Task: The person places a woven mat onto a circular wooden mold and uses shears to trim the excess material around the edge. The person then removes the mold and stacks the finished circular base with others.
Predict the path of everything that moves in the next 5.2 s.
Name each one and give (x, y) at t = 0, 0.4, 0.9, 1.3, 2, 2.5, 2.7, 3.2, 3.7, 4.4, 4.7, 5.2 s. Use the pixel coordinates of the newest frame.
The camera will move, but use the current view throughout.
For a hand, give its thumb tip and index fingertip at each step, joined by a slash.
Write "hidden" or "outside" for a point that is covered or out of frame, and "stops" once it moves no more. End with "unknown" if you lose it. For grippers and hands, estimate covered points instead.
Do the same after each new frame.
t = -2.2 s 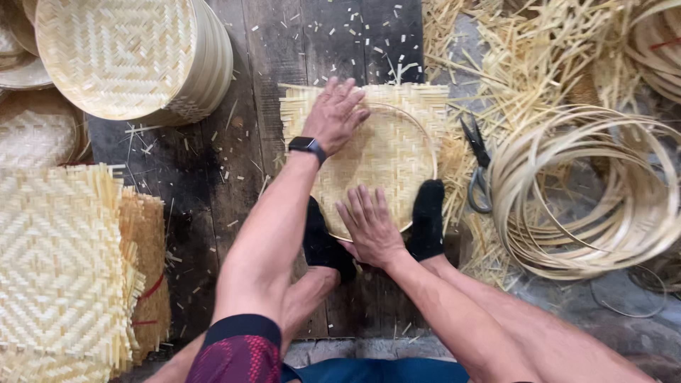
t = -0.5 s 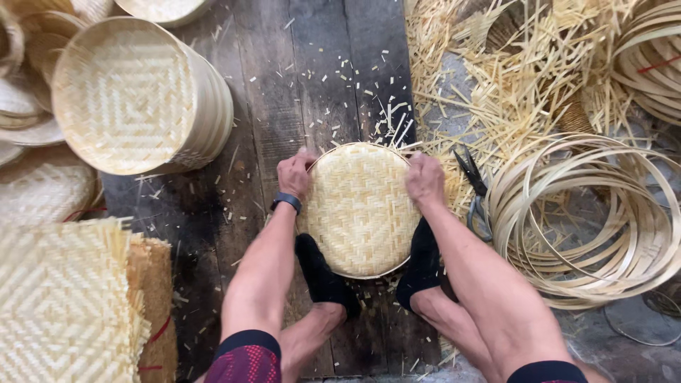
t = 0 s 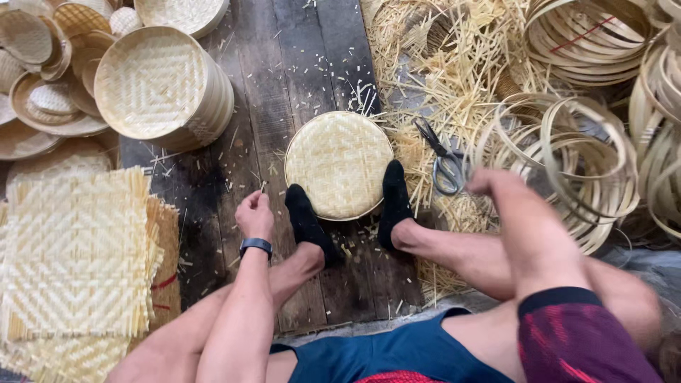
round woven bamboo tray: (339, 166) (339, 166) (352, 128) (369, 118) (354, 124) (348, 124) (350, 124) (352, 127) (356, 129) (358, 136) stops
round wooden mold: hidden hidden hidden (363, 144) (350, 154) (344, 154) (347, 153) (347, 155) (347, 157) (348, 162) stops
metal shears: (443, 157) (443, 157) (443, 157) (443, 157) (450, 154) (443, 160) (448, 162) (411, 168) (412, 164) (397, 159) (415, 163) (415, 158)
wide bamboo hoop: (591, 160) (589, 135) stops
left hand: (263, 195)/(259, 193) (280, 165)/(278, 166) (277, 144)/(291, 151) (293, 130)/(310, 134) (382, 147)/(341, 117) (379, 162)/(358, 121) (377, 174)/(372, 128) (376, 175)/(373, 130) (372, 185)/(379, 142) (390, 161)/(352, 144) (387, 175)/(359, 148) (381, 191)/(365, 154)
right hand: (453, 185)/(458, 191) (465, 152)/(467, 142) (405, 134)/(407, 146) (425, 124)/(416, 128) (453, 172)/(465, 158) (450, 175)/(463, 161) (438, 172)/(443, 173) (419, 160)/(431, 163) (425, 156)/(434, 159) (405, 146)/(423, 140) (423, 158)/(438, 155) (419, 153)/(438, 148)

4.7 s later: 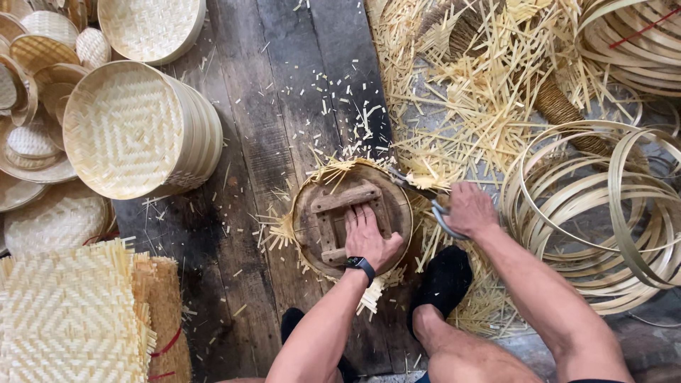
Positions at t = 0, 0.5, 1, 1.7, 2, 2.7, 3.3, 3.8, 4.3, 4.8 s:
round woven bamboo tray: (352, 221) (354, 225) (355, 224) (351, 237) (349, 232) (350, 230) (341, 229) stops
round wooden mold: (352, 221) (354, 225) (355, 224) (351, 238) (349, 233) (349, 230) stops
metal shears: (431, 199) (430, 195) (426, 194) (414, 202) (411, 189) (404, 187) (415, 194) (425, 198) (424, 205) (427, 209)
left hand: (396, 234)/(363, 204) (389, 253)/(369, 210) (377, 267)/(372, 221) (299, 189)/(298, 198) (301, 187)/(298, 190) (385, 228)/(343, 196) (367, 256)/(357, 201) (367, 257)/(361, 210) (380, 242)/(344, 211) (375, 258)/(354, 212)
right hand: (437, 206)/(455, 200) (431, 203)/(454, 195) (428, 199)/(445, 188) (414, 207)/(434, 195) (424, 188)/(434, 187) (425, 188)/(424, 177) (419, 196)/(436, 193) (431, 198)/(442, 198) (432, 206)/(440, 207) (421, 210)/(432, 207)

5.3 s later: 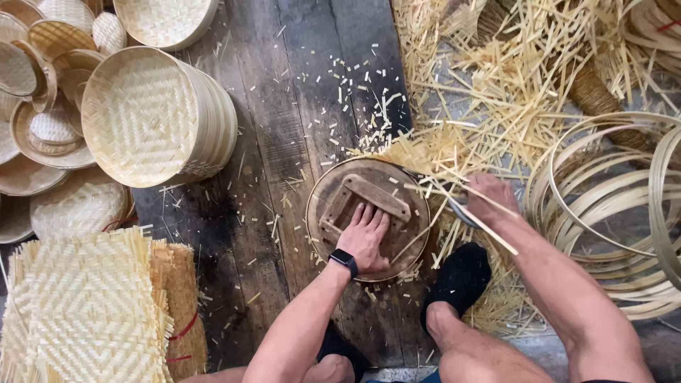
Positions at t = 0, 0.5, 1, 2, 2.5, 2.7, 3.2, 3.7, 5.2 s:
round woven bamboo tray: (367, 219) (370, 220) (367, 222) (367, 219) (368, 215) (371, 218) (367, 217) (370, 217) (354, 201)
round wooden mold: (367, 219) (370, 220) (367, 222) (367, 218) (371, 216) (371, 216) (371, 216) (369, 216) (355, 198)
metal shears: (451, 199) (447, 185) (445, 186) (521, 187) (483, 134) (485, 153) stops
left hand: (386, 262)/(384, 212) (368, 270)/(390, 221) (355, 266)/(388, 230) (359, 264)/(387, 228) (379, 180)/(374, 186) (392, 153)/(389, 152) (403, 161)/(384, 157) (327, 182)/(321, 184) (334, 240)/(319, 241)
right hand: (459, 191)/(473, 191) (466, 191)/(473, 189) (469, 184)/(472, 187) (517, 198)/(524, 188) (485, 173)/(495, 162) (435, 206)/(438, 204) (424, 206)/(429, 207) (425, 229)/(430, 226) (407, 203)/(417, 184)

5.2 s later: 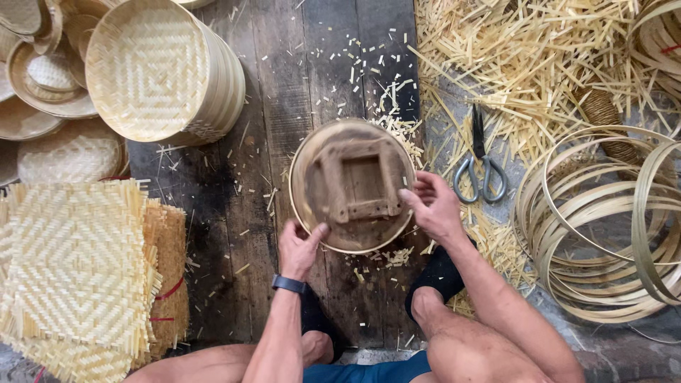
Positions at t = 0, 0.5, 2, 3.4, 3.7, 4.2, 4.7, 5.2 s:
round woven bamboo tray: (352, 188) (370, 155) (351, 140) (106, 82) stops
round wooden mold: (353, 185) (436, 208) (357, 167) stops
square woven bamboo mat: (77, 261) (77, 261) (77, 261) (53, 272) (13, 286) (24, 331) outside outside
left hand: (327, 226)/(311, 226) (328, 189)/(320, 161) (373, 212)/(383, 193) (179, 240)/(132, 230) (101, 263)/(104, 265) (13, 309)/(8, 309) outside (24, 173)/(40, 175)
right hand: (404, 195)/(415, 178) (503, 194)/(467, 178) (433, 227)/(437, 217) (427, 228)/(431, 225) (426, 227)/(430, 225) (424, 223)/(429, 220) (409, 227)/(411, 222) (443, 199)/(453, 160)

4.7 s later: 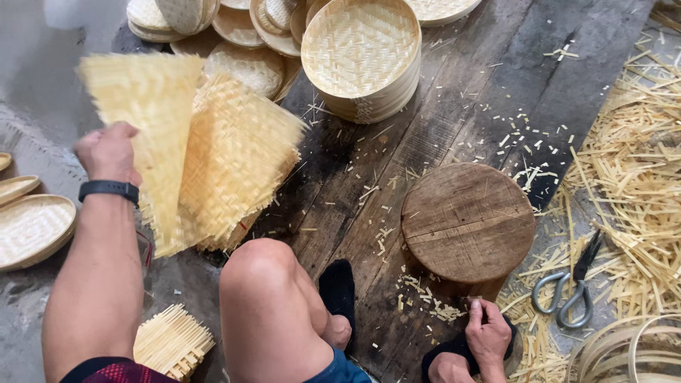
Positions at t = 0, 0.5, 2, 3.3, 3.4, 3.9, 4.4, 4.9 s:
square woven bamboo mat: (149, 133) (590, 105) (513, 251) (466, 231) (465, 232) (462, 231) (470, 237) (470, 237)
wide bamboo hoop: hidden hidden hidden outside outside outside outside (561, 200)
thin bamboo hoop: (660, 360) (660, 360) (660, 360) (660, 360) outside outside outside outside
left hand: (129, 129)/(121, 126) (436, 81)/(433, 87) (486, 279)/(493, 275) (460, 277)/(465, 224) (459, 276)/(463, 224) (458, 279)/(460, 227) (533, 263)/(529, 200) (441, 157)/(453, 173)
right hand: (475, 302)/(476, 300) (562, 298)/(583, 275) (464, 257)/(483, 230) outside outside outside outside outside

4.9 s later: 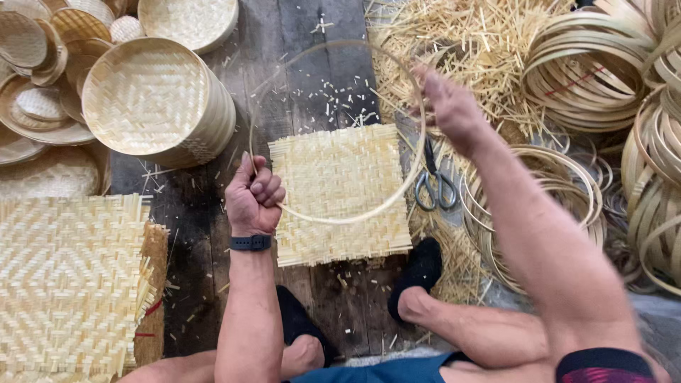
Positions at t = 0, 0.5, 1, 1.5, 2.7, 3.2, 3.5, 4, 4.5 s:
wide bamboo hoop: (337, 132) (350, 170) (350, 189) (334, 158) (336, 191) (334, 189) (333, 190) (338, 180) (328, 183)
left hand: (242, 155)/(260, 162) (256, 158)/(270, 163) (269, 140)/(281, 162) (247, 172)/(260, 188) (281, 205)/(273, 198) (279, 206)/(273, 201) (280, 204)/(274, 201) (328, 130)/(330, 124) (323, 131)/(323, 138)
right hand: (433, 75)/(420, 65) (415, 124)/(405, 119) (416, 132)/(402, 145) (416, 127)/(398, 140) (390, 183)/(394, 178) (387, 180)/(391, 178) (385, 180)/(391, 177) (315, 243)/(307, 208) (326, 131)/(328, 129)

